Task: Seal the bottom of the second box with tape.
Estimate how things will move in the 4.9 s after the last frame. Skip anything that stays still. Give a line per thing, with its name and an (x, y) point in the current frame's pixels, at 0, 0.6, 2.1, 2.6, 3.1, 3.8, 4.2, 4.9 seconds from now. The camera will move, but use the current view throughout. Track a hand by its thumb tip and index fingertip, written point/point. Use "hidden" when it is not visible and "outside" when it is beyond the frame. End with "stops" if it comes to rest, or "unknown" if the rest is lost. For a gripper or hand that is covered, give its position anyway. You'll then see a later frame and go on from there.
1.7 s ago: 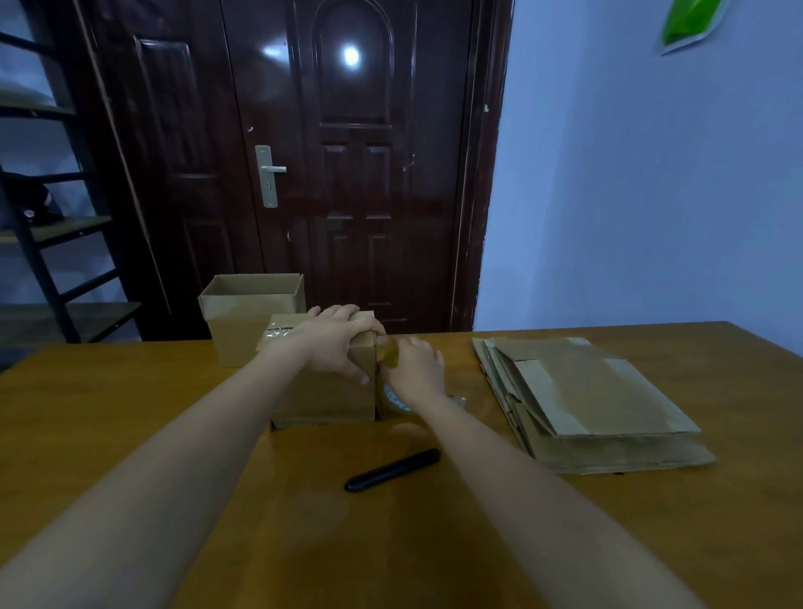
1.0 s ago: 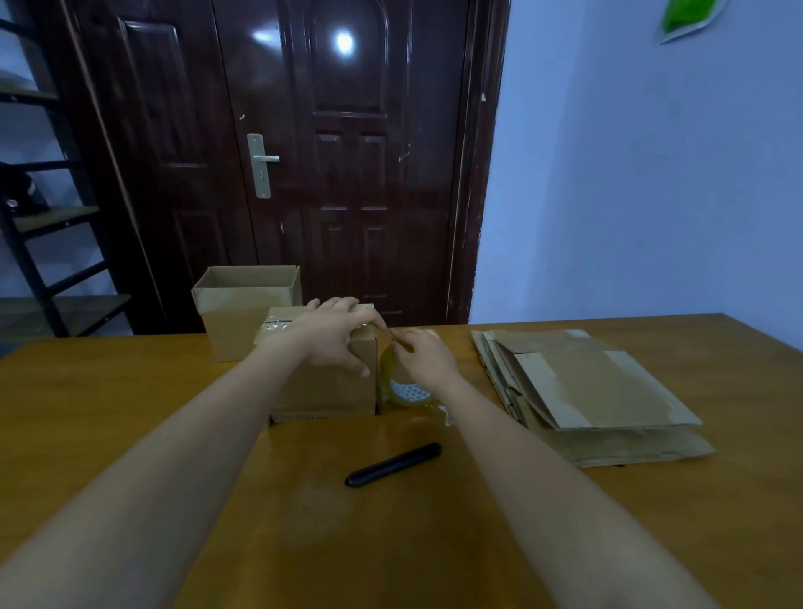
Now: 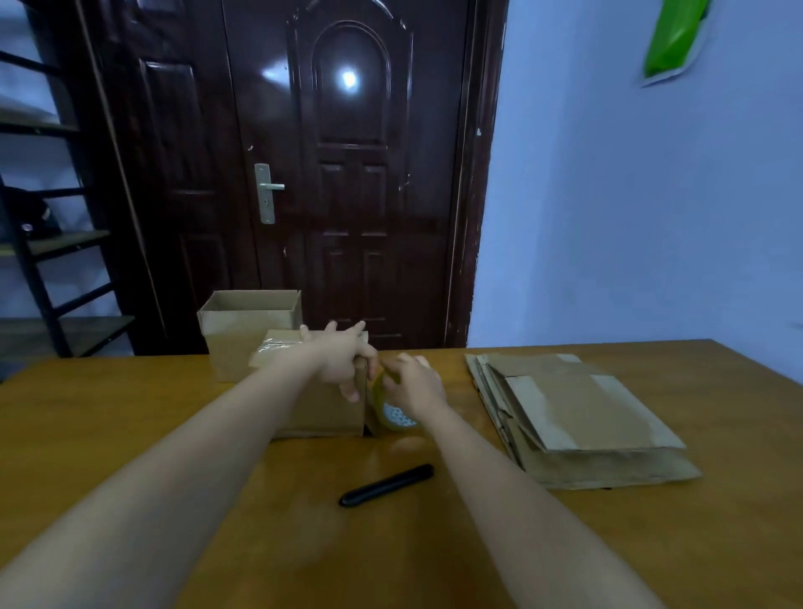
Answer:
small brown cardboard box: (316, 389) (315, 388) (314, 387) (309, 390) (308, 392) (306, 388) (331, 387) (373, 289)
yellowish roll of clear tape: (395, 401) (406, 400) (325, 503) (316, 512) (309, 521) (313, 509) stops
left hand: (352, 398)/(370, 384) (382, 369)/(381, 302) (317, 343)/(302, 316) (331, 344)/(316, 343) (324, 351)/(316, 340) (285, 329)/(267, 331) (290, 339)/(281, 340) (318, 323)/(326, 307)
right hand: (384, 372)/(380, 357) (399, 369)/(396, 351) (295, 449)/(284, 452) unknown

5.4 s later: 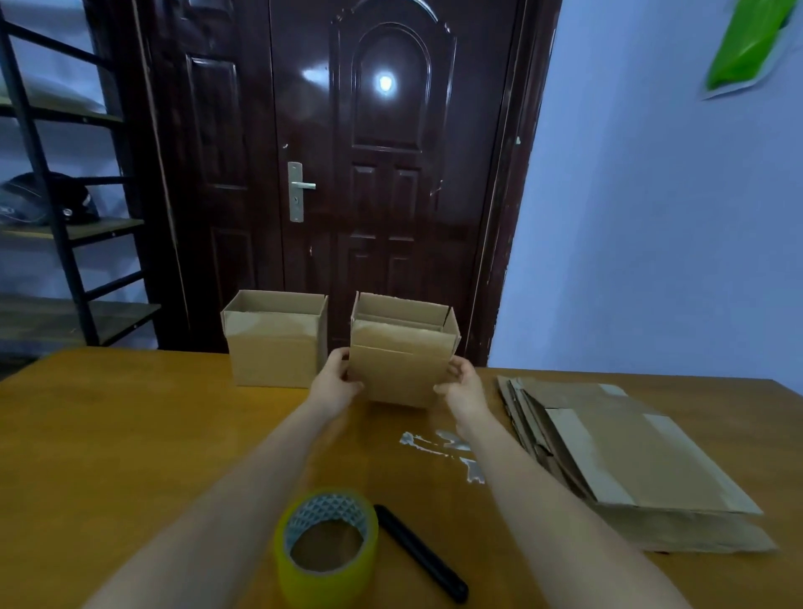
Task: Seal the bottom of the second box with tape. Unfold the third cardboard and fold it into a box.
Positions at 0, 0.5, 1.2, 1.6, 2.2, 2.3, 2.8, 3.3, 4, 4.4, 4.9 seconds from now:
small brown cardboard box: (401, 352) (387, 348) (380, 339) stops
foldable brown cardboard box: (642, 448) (642, 448) (642, 448) (642, 448) (615, 440) (622, 441) (636, 432) (556, 351) (417, 408) stops
left hand: (359, 385)/(354, 351) (360, 391)/(343, 356) (346, 392)/(345, 385) (414, 387)/(413, 374) (575, 445)/(552, 432) (588, 455)/(559, 448) (626, 449)/(598, 422) (518, 381)/(525, 313) (368, 385)/(398, 350) (396, 363)/(388, 335) (398, 358)/(391, 359)
right hand: (437, 391)/(445, 358) (415, 381)/(427, 354) (430, 391)/(435, 373) (474, 381)/(476, 362) (662, 433)/(676, 409) (678, 450)/(703, 431) (703, 433)/(710, 432) (605, 403)/(610, 398) (450, 386)/(485, 334) (453, 373)/(479, 325) (439, 372)/(446, 351)

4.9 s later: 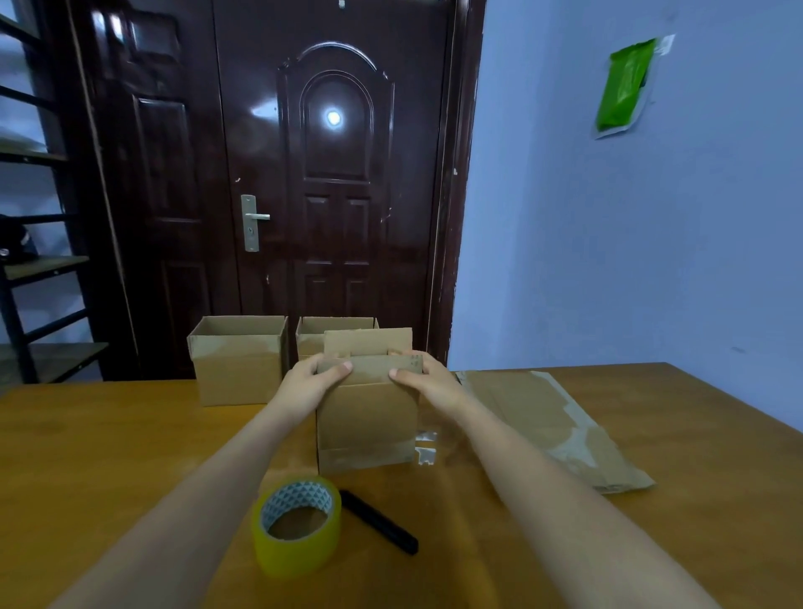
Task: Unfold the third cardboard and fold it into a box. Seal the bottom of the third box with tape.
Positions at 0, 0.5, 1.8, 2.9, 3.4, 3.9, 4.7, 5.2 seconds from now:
foldable brown cardboard box: (366, 404) (367, 406) (369, 414) (371, 430) stops
yellowish roll of clear tape: (297, 525) (297, 525) (297, 525) (298, 539) (279, 537) (277, 525) (293, 472) (302, 475)
left hand: (351, 360)/(346, 364) (345, 370)/(325, 342) (339, 363)/(336, 358) (344, 471)/(327, 493) (324, 487)/(310, 494) (271, 443)/(277, 462) (251, 455)/(262, 446) (252, 452)/(253, 463)
right hand: (386, 369)/(392, 354) (391, 362)/(411, 335) (403, 361)/(408, 369) (336, 544)/(329, 474) (319, 534)/(323, 500) (280, 567)/(292, 481) (300, 506)/(322, 436) (318, 512)/(325, 440)

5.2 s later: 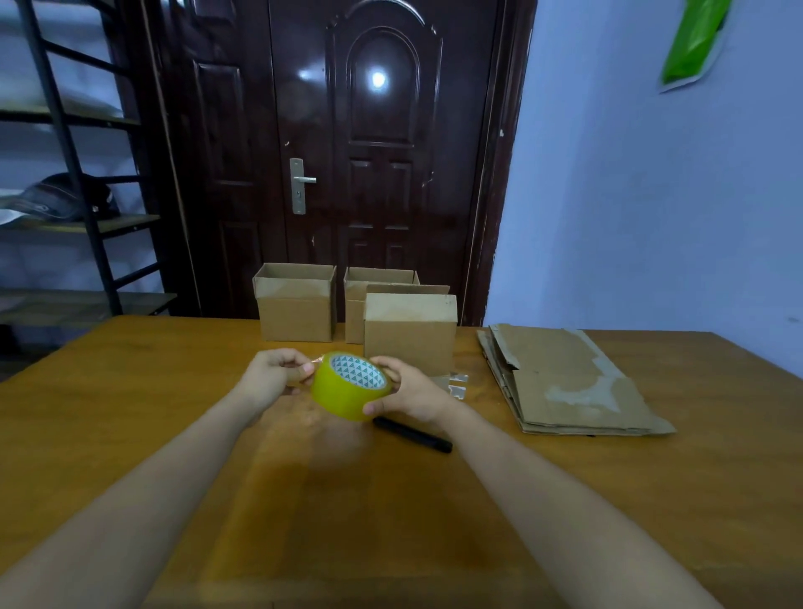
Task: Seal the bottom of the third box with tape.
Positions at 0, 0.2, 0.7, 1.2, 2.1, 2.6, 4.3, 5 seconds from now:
yellowish roll of clear tape: (351, 385) (353, 384) (380, 359) (405, 343) (438, 292) (446, 293) (493, 250) (519, 266)
left hand: (310, 367)/(312, 374) (310, 366)/(313, 371) (339, 333)/(344, 339) (352, 338)/(355, 326) (390, 308)/(383, 298) (398, 312)/(382, 292) (357, 254)/(360, 250) (354, 276)/(354, 270)
right hand: (364, 416)/(369, 365) (372, 411)/(367, 361) (388, 370)/(389, 336) (415, 348)/(407, 300) (440, 274)/(453, 237) (458, 285)/(449, 247) (511, 231)/(493, 205) (543, 250)/(530, 238)

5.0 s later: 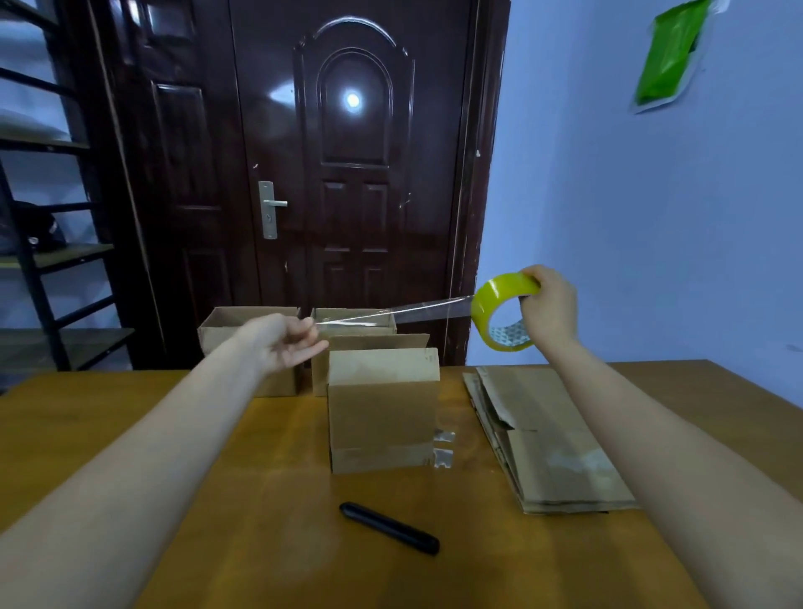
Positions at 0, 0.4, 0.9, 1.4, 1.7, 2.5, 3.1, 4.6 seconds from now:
yellowish roll of clear tape: (509, 311) (522, 305) (504, 314) (506, 311) (503, 305) (481, 329) (470, 349) (454, 370)
left hand: (314, 330)/(313, 323) (336, 334)/(331, 323) (349, 353)/(318, 294) (353, 360)/(351, 289) (360, 359)/(339, 284) (353, 360)/(297, 293) (354, 359)/(299, 307) (315, 358)/(278, 338)
right hand: (535, 292)/(520, 277) (548, 288)/(533, 272) (530, 298)/(514, 281) (529, 296)/(513, 282) (527, 288)/(512, 275) (503, 313)/(487, 303) (490, 330)/(474, 324) (480, 365)/(465, 356)

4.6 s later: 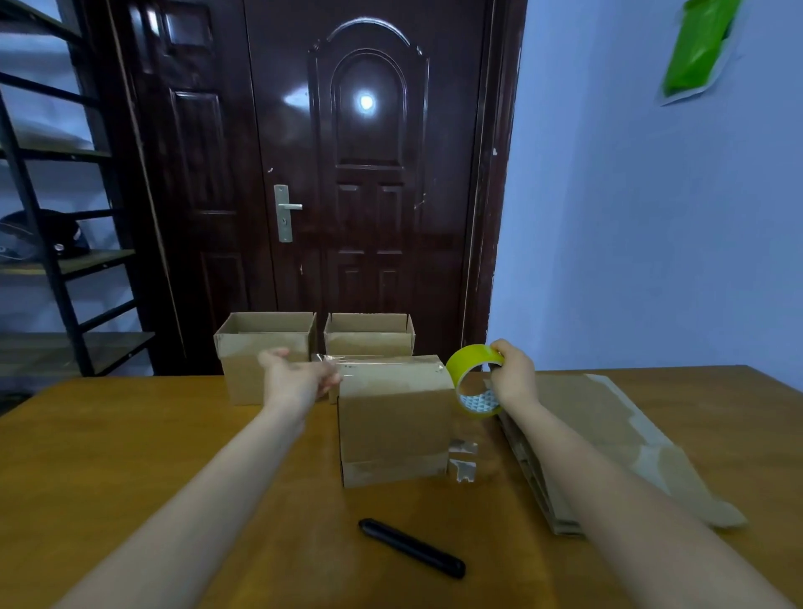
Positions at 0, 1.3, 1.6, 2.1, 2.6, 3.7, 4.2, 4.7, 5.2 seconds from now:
foldable brown cardboard box: (395, 419) (395, 419) (392, 422) (337, 423) (341, 427) (342, 433) stops
yellowish roll of clear tape: (477, 379) (472, 389) (471, 389) (424, 402) (429, 413) (420, 456) stops
black utility knife: (412, 547) (412, 547) (412, 547) (412, 547) (412, 547) (404, 540) (420, 416) (452, 412) (449, 407)
left hand: (332, 367)/(294, 346) (330, 381)/(319, 371) (326, 409)/(335, 405) (302, 351)/(284, 337) (364, 379)/(369, 355) (368, 379)/(366, 359) (368, 377)/(368, 357) (373, 374)/(362, 361) (374, 374)/(363, 364)
right hand: (503, 372)/(488, 363) (491, 374)/(482, 371) (494, 378)/(479, 369) (451, 391)/(442, 384) (454, 401)/(448, 392) (378, 540)/(396, 539) (408, 404)/(421, 410) (433, 392)/(429, 396) (431, 392)/(434, 390)

